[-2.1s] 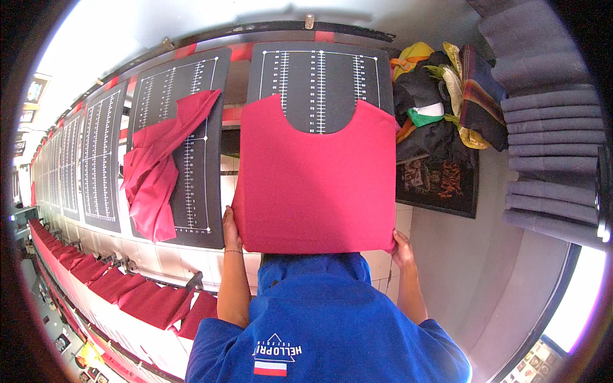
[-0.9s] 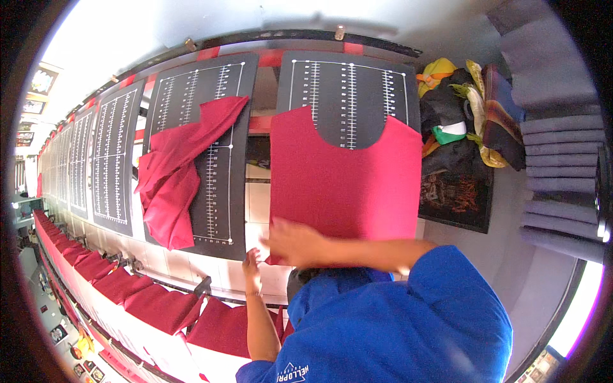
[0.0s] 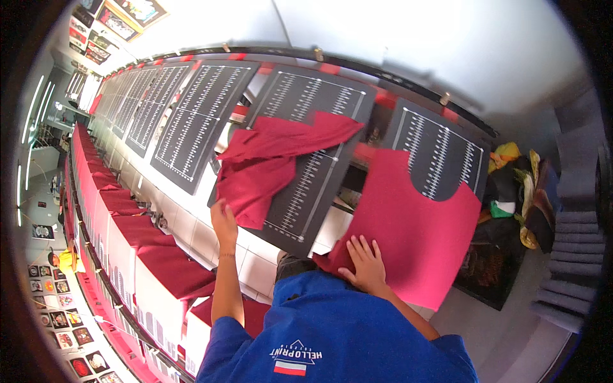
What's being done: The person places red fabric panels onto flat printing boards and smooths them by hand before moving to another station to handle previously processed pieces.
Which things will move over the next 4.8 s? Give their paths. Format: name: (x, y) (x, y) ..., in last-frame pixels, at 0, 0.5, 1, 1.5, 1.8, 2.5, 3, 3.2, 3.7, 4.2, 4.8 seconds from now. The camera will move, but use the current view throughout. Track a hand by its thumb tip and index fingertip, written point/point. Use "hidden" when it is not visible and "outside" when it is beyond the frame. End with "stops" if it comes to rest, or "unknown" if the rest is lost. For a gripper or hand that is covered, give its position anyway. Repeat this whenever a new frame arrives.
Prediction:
red fabric shirt panel: (266, 163) (271, 166) (244, 151) (181, 129) (170, 142) (170, 104) (273, 174) (279, 181) (292, 182) (291, 207) (271, 190)
left hand: (228, 207)/(225, 200) (228, 153)/(227, 146) (187, 142)/(187, 129) (126, 96)/(118, 86) (115, 90)/(110, 66) (99, 105)/(105, 98) (191, 177)/(195, 178) (196, 201)/(198, 203) (216, 196)/(224, 200) (208, 218)/(210, 221) (262, 122)/(261, 121)
right hand: (343, 267)/(353, 242) (246, 148)/(240, 126) (215, 18)/(258, 12) (136, 99)/(127, 84) (133, 85)/(111, 50) (523, 247)/(527, 226) (336, 282)/(336, 278) (324, 295)/(325, 286) (336, 259)/(334, 253) (325, 294)/(326, 294) (339, 153)/(343, 150)

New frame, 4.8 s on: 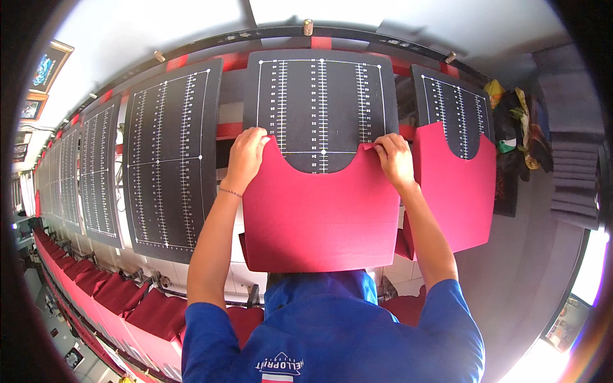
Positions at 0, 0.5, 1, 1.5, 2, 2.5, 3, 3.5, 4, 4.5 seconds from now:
red fabric shirt panel: (321, 215) (319, 204) (319, 205) (321, 203) (321, 207) (309, 198) (309, 198) (309, 198) (309, 198) hidden
left hand: (267, 137)/(263, 136) (268, 117)/(262, 115) (263, 116)/(256, 108) (238, 223)/(249, 219) (235, 222)/(246, 220) (239, 274)/(246, 273) (269, 304)/(274, 304) (268, 325)/(270, 323) (181, 314)/(178, 314) (146, 318)/(146, 328)
right hand: (377, 145)/(380, 140) (376, 121)/(378, 122) (383, 117)/(391, 111) (398, 236)/(386, 234) (394, 236)/(395, 227) (288, 266)/(273, 243) (282, 271)/(263, 247) (354, 269)/(354, 242) (178, 285)/(178, 278) (150, 259)/(152, 250)

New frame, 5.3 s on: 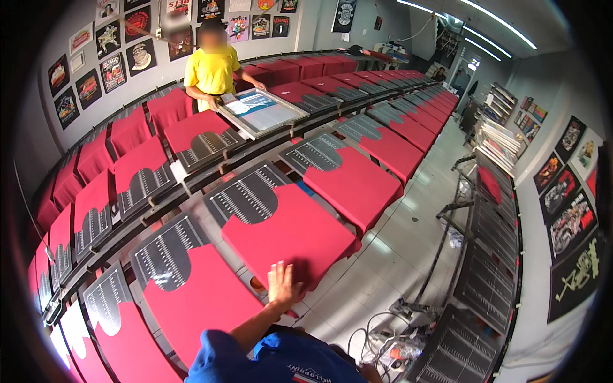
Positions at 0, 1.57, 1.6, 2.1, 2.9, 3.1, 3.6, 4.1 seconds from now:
left hand: (302, 285)/(290, 266) (391, 137)/(384, 133) (390, 137)/(383, 133) (407, 122)/(402, 118) (437, 115)/(434, 111) (437, 110)/(435, 106) (449, 109)/(448, 107) (467, 126)/(467, 127)
right hand: (357, 365)/(363, 364) (441, 169)/(440, 173) (441, 163)/(440, 167) (445, 155)/(445, 158) (452, 124)/(451, 127) (455, 117)/(454, 118) (468, 134)/(467, 135) (462, 141)/(461, 142)

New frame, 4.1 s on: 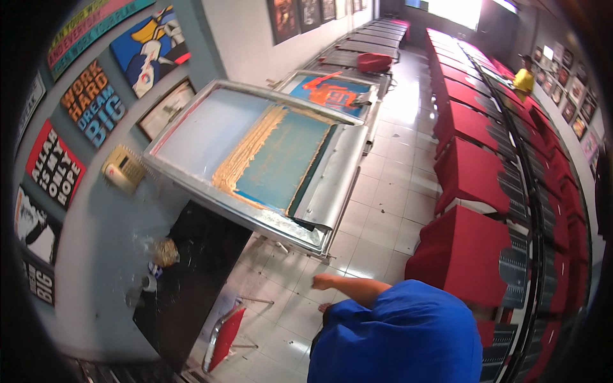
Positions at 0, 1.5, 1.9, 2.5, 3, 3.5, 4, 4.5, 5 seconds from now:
bundle of red fabric panels: (374, 63) (374, 63) (363, 71) (386, 46) (383, 64) (382, 63) (382, 60) (380, 55) (384, 35)
left hand: (268, 355)/(260, 357) (385, 80)/(383, 79) (353, 72)/(345, 77) (387, 40)/(383, 43) (389, 71)/(389, 73) (398, 70)/(392, 74) (397, 61)/(394, 64) (393, 64)/(391, 65) (376, 36)/(376, 35)
right hand: (320, 281)/(325, 279) (453, 137)/(450, 140) (429, 83)/(428, 87) (401, 47)/(397, 47) (397, 58)/(393, 58) (388, 48)/(385, 49) (395, 54)/(394, 52) (384, 57)/(380, 57) (395, 41)/(390, 39)

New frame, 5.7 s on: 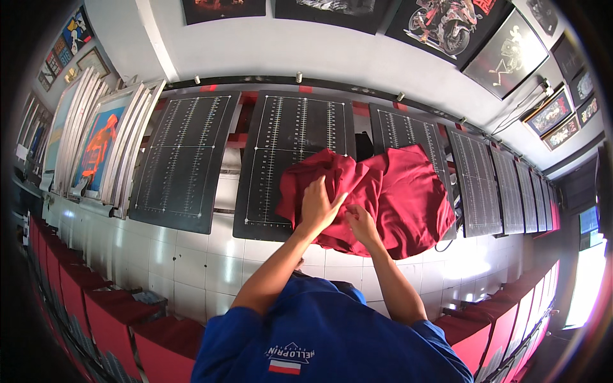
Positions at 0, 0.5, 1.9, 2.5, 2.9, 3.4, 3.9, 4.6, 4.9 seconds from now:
bundle of red fabric panels: (369, 201) (370, 200) (403, 205) (400, 202) (392, 202) (397, 203) (396, 203) stops
red fabric shirt panel: hidden hidden (230, 168) (173, 160) (205, 192) stops
red fabric shirt panel: hidden hidden hidden hidden hidden hidden (329, 215) (266, 90) (265, 142)
red fabric shirt panel: hidden hidden hidden hidden hidden hidden (375, 235) (478, 111) (465, 116)
left hand: (336, 192)/(320, 179) (350, 253)/(353, 239) (118, 150)/(123, 146) (143, 75)/(141, 62) (373, 233)/(375, 215) (378, 234)/(376, 237) (323, 196)/(327, 199) outside (336, 95)/(328, 95)
right hand: (347, 212)/(348, 207) (357, 220)/(357, 225) (499, 197)/(502, 204) (505, 152)/(493, 157) (378, 231)/(374, 229) (377, 244)/(387, 232) (415, 235)/(414, 232) (536, 108)/(533, 97) (509, 102)/(514, 96)

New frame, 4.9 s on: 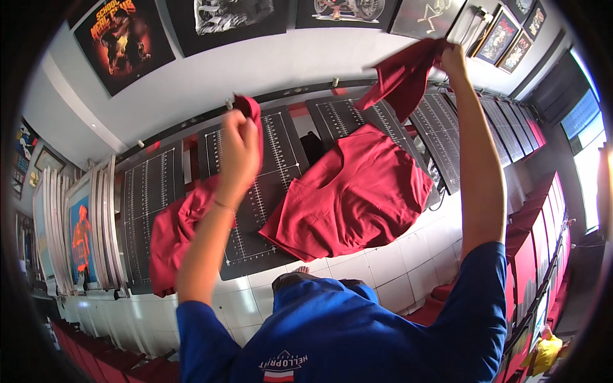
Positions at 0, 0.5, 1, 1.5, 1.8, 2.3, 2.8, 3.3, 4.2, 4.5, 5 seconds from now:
bundle of red fabric panels: (350, 199) (348, 195) (348, 196) (348, 195) (352, 195) (366, 195) (376, 203) (557, 214) (504, 208) (511, 201) (522, 197)
red fabric shirt panel: (213, 187) (232, 181) (232, 181) (232, 181) (232, 181) (232, 181) (232, 181) (232, 181) (232, 181) hidden hidden
red fabric shirt panel: (404, 77) (370, 124) stops
red fabric shirt panel: hidden hidden hidden hidden hidden hidden (377, 226) (420, 255) (435, 161) stops
left hand: (250, 122)/(245, 124) (301, 226)/(297, 225) (315, 232)/(318, 213) (318, 237)/(319, 212) (318, 237)/(319, 213) (320, 238)/(319, 214) (363, 216)/(368, 219) (511, 168)/(514, 163) (538, 211)/(541, 218) (534, 213)/(538, 215) (531, 178)/(532, 180)
right hand: (442, 47)/(446, 38) (306, 248)/(306, 228) (325, 240)/(328, 226) (326, 237)/(327, 229) (326, 237)/(328, 231) (324, 234)/(322, 230) (399, 249)/(397, 246) (491, 282)/(484, 288) (544, 158)/(539, 153) (539, 214)/(539, 215) (538, 213)/(535, 214)

